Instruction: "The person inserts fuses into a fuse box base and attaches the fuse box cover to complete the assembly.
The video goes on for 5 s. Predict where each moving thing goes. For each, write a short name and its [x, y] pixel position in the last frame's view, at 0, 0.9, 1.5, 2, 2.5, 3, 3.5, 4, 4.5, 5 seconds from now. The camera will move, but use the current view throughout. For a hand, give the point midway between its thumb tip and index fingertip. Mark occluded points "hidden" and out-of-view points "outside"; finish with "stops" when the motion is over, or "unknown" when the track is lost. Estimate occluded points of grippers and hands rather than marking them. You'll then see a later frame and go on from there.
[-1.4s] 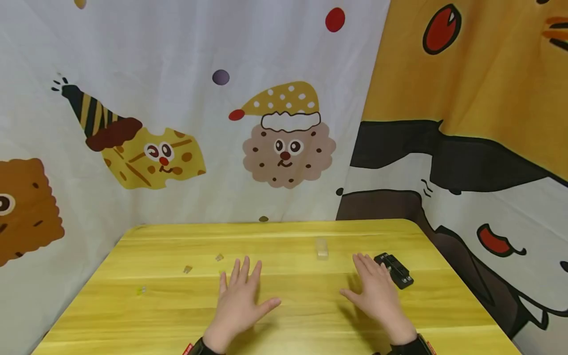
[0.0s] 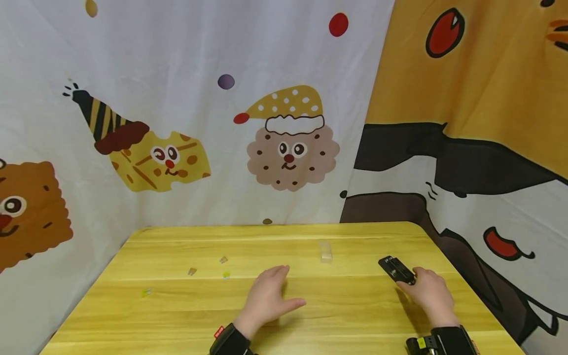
black fuse box base: [398, 271] [397, 271] [375, 274] [350, 271] [324, 281] [310, 289] [299, 291] [295, 290] stops
left hand: [299, 285] [320, 291] [325, 293] [318, 284] [313, 280] [303, 291] [291, 297] [284, 297] stops
right hand: [410, 279] [410, 284] [386, 286] [361, 282] [337, 290] [323, 297] [311, 299] [305, 297] [307, 296] [310, 295]

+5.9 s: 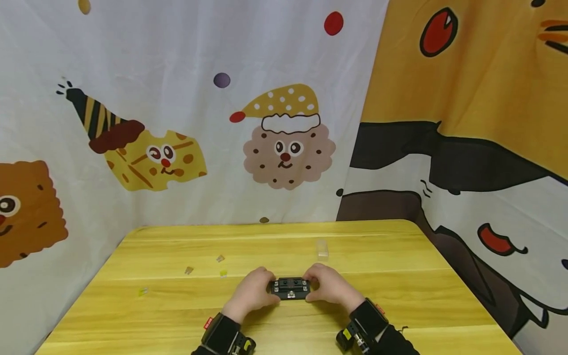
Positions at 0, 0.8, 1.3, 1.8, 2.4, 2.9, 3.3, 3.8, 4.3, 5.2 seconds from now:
yellow blade fuse: [223, 273] [223, 273] [223, 273] [223, 273] hidden hidden hidden [232, 272] [248, 267] [280, 272]
left hand: [279, 295] [257, 285] [231, 270] [223, 271] [223, 274] [223, 274] [223, 274] [229, 272] [246, 268] [281, 273]

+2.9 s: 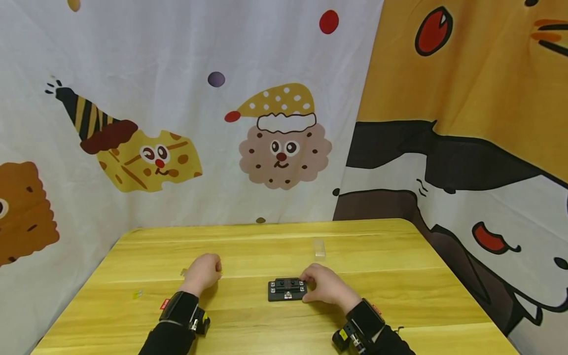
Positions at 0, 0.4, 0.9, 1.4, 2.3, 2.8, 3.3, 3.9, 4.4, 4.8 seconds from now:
yellow blade fuse: hidden hidden [228, 273] [244, 269] [277, 273] [292, 275] [296, 276] stops
left hand: [219, 276] [219, 275] [225, 274] [242, 269] [277, 274] [292, 276] [297, 277] stops

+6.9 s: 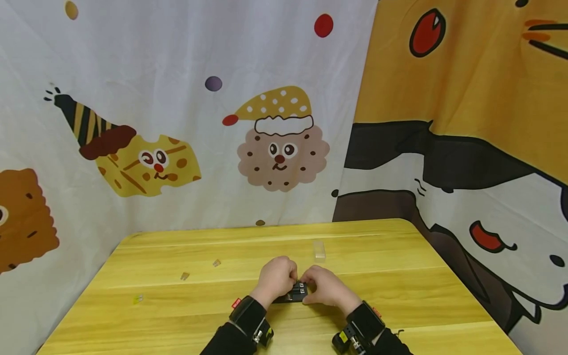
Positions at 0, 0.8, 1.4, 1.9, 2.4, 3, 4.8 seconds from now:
left hand: [294, 283] [294, 282] [295, 283] [294, 281] [275, 279] [245, 271] [213, 260]

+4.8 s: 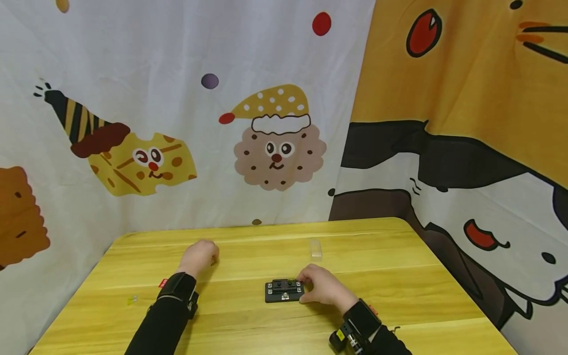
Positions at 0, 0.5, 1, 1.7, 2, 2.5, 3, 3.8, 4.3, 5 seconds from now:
brown blade fuse: hidden hidden hidden hidden [221, 259] [233, 261] [252, 265] [274, 275] [279, 279] [280, 280]
left hand: [210, 260] [209, 259] [210, 262] [215, 262] [220, 262] [234, 264] [252, 265] [276, 275] [281, 279] [282, 281]

